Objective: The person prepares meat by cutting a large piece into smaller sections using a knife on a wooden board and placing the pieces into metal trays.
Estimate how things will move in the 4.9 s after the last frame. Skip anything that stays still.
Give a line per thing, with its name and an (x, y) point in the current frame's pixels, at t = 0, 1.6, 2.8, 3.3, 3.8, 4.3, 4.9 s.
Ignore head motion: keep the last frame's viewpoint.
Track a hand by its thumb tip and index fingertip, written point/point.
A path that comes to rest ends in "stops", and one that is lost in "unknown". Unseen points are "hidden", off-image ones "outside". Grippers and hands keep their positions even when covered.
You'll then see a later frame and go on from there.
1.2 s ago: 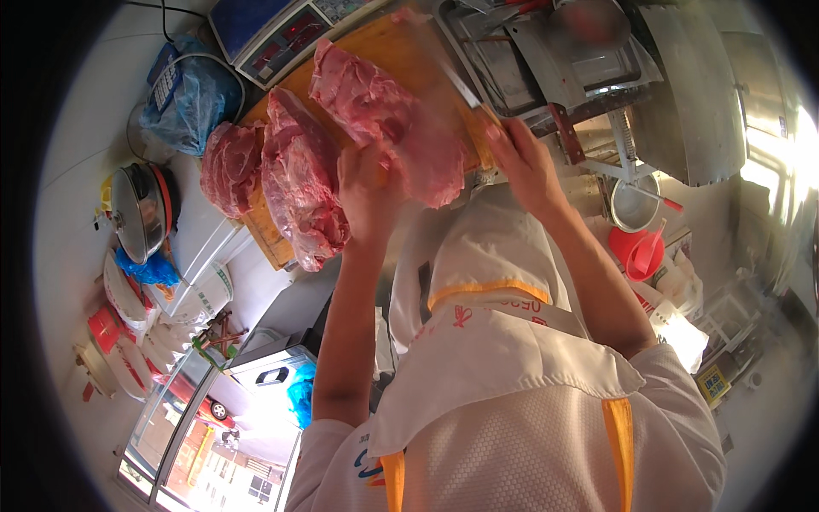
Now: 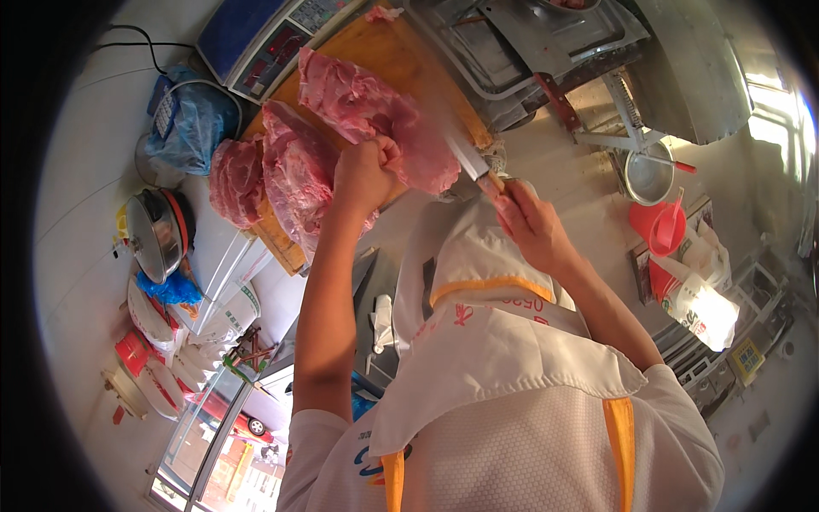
knife with wooden handle: (476, 166) (465, 203) (457, 200) (458, 184) (459, 189) (438, 184) (447, 186)
left hand: (396, 162)/(392, 160) (404, 148)/(400, 144) (401, 154)/(390, 149) (411, 146)/(405, 138) (404, 149)/(403, 150) (404, 154)/(399, 160) (396, 159)/(393, 165)
right hand: (500, 202)/(498, 203) (478, 239)/(481, 226) (469, 225)/(472, 218) (478, 211)/(483, 209) (477, 223)/(480, 214) (457, 220)/(456, 204) (468, 217)/(469, 213)

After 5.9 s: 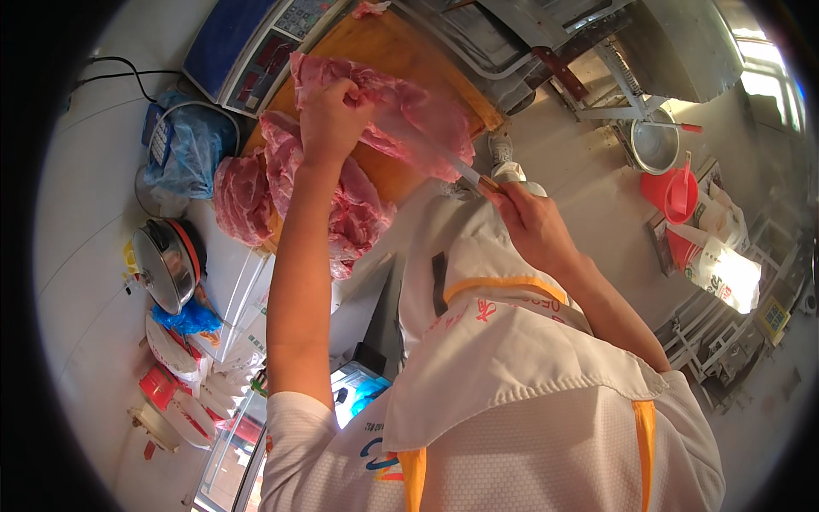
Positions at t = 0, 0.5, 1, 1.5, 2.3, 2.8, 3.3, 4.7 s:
knife with wooden handle: (467, 173) (466, 171) (466, 170) (480, 155) (483, 156) (501, 127) (502, 35) (525, 72)
long lean piece of pork: (388, 113) (396, 116) (383, 121) (380, 115) (382, 116) (385, 120) (392, 117) (400, 100)
small meat trimming: hidden (381, 97) (374, 47) stops
left hand: (363, 99)/(357, 95) (378, 97)/(376, 83) (353, 41)/(349, 38) (367, 143)/(364, 130) (375, 151)/(379, 138) (404, 149)/(385, 151) (420, 140)/(400, 138) (314, 67)/(318, 46)
right hand: (498, 199)/(499, 198) (501, 195)/(502, 197) (502, 192)/(500, 190) (521, 181)/(515, 173) (527, 180)/(518, 173) (537, 168)/(533, 166) (513, 68)/(526, 90) (557, 128)/(560, 113)

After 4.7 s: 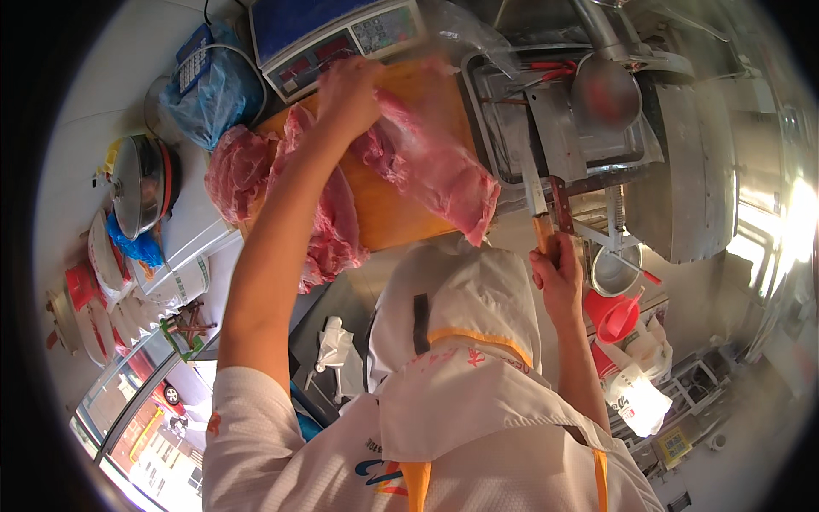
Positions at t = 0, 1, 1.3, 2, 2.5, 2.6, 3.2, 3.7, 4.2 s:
knife with wooden handle: (535, 195) (509, 136) (485, 123) (475, 133) (461, 122) (446, 120) (400, 130) (383, 106) (374, 66)
long lean piece of pork: (420, 156) (450, 160) (429, 159) (432, 158) (432, 157) (435, 155) (437, 154) (435, 151) (435, 147)
left hand: (366, 91)/(382, 73) (423, 120)/(419, 131) (400, 128)/(404, 141) (398, 128)/(401, 138) (394, 138)/(394, 151) (394, 138)/(395, 150) (397, 135)/(401, 146) (396, 133)/(402, 141) (392, 141)/(397, 140)
right hand: (535, 254)/(544, 242) (535, 178)/(530, 175) (522, 158)/(517, 155) (510, 163)/(516, 153) (501, 145)/(497, 119) (492, 141)/(479, 115) (456, 132)/(425, 126) (427, 95)/(404, 97) (424, 65)/(394, 46)

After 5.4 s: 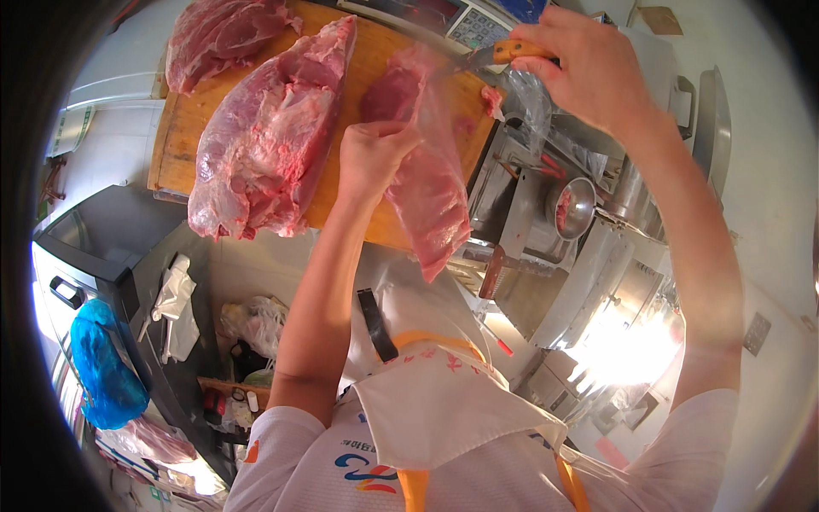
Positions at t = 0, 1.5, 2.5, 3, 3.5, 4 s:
knife with wooden handle: (481, 58) (489, 108) (474, 129) (476, 72) (483, 99) (487, 126)
left hand: (415, 132)/(419, 140) (429, 104)/(417, 97) (409, 94)/(406, 98) (419, 103)/(416, 102) (418, 105)/(417, 97) (404, 111)/(403, 108)
right hand: (526, 65)/(518, 34) (504, 142)/(517, 141) (486, 160)/(504, 166) (495, 86)/(514, 104) (494, 125)/(508, 133) (479, 175)/(493, 183)

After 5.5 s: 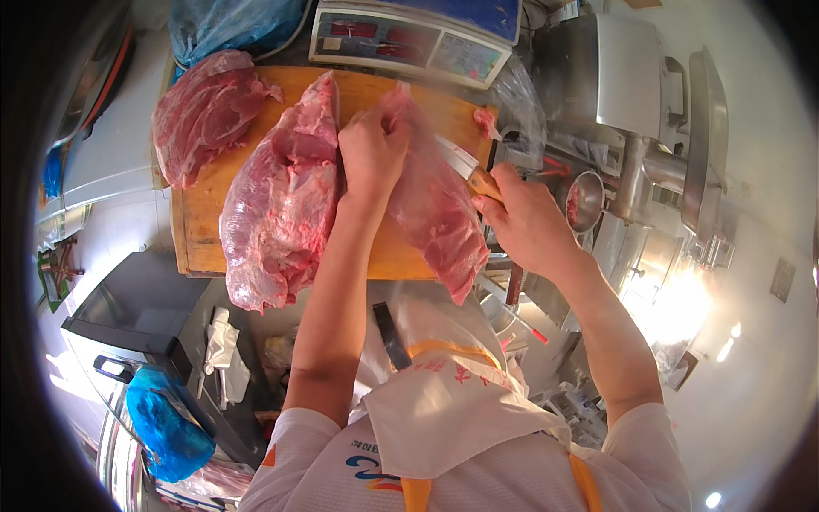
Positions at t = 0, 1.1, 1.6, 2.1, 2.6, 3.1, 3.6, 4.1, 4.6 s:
knife with wooden handle: (462, 163) (466, 157) (465, 145) (464, 134) (461, 98) (476, 110) (504, 175) (512, 200) (489, 203)
long lean piece of pork: (427, 195) (430, 193) (434, 193) (430, 191) (431, 191) (429, 192) (433, 195) (436, 203) (439, 213)
left hand: (396, 121)/(389, 116) (397, 131)/(390, 124) (395, 133)/(389, 128) (391, 132)/(388, 131) (394, 137)/(388, 133) (384, 153)/(376, 146) (372, 148)/(389, 127) (417, 197)/(424, 188) (439, 213)/(440, 209)
right hand: (480, 199)/(501, 192) (481, 199)/(494, 199) (486, 15)/(510, 27) (485, 172)/(504, 171) (481, 107)/(504, 113) (488, 134)/(487, 161) (521, 207)/(525, 192) (531, 231)/(536, 207) (521, 224)/(516, 200)

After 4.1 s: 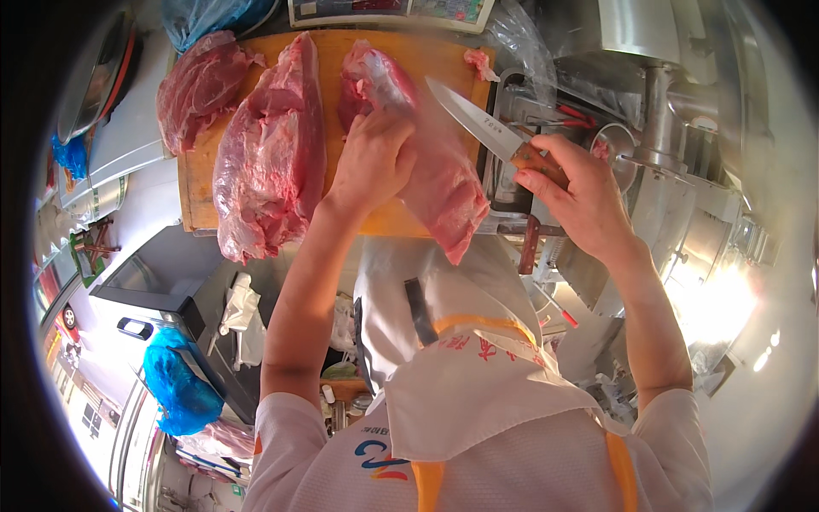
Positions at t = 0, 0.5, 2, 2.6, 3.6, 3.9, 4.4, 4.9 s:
knife with wooden handle: (499, 138) (470, 143) (490, 184) (500, 176) (479, 199) (461, 224) (402, 169) (461, 186)
long lean piece of pork: (420, 151) (418, 159) (416, 163) (422, 165) (417, 158) (420, 154) (413, 163) (403, 151)
left hand: (401, 146)/(408, 135) (420, 160)/(420, 155) (418, 189)/(401, 192) (410, 171)/(396, 181) (359, 182)/(381, 176) (356, 156)/(357, 157) (376, 158)/(365, 157) (374, 107)/(384, 104)
right hand: (525, 175)/(532, 148) (513, 167)/(503, 138) (525, 212)/(518, 181) (525, 195)/(538, 187) (495, 232)/(481, 252) (450, 276)/(450, 269) (351, 222)/(367, 222) (436, 209)/(458, 208)

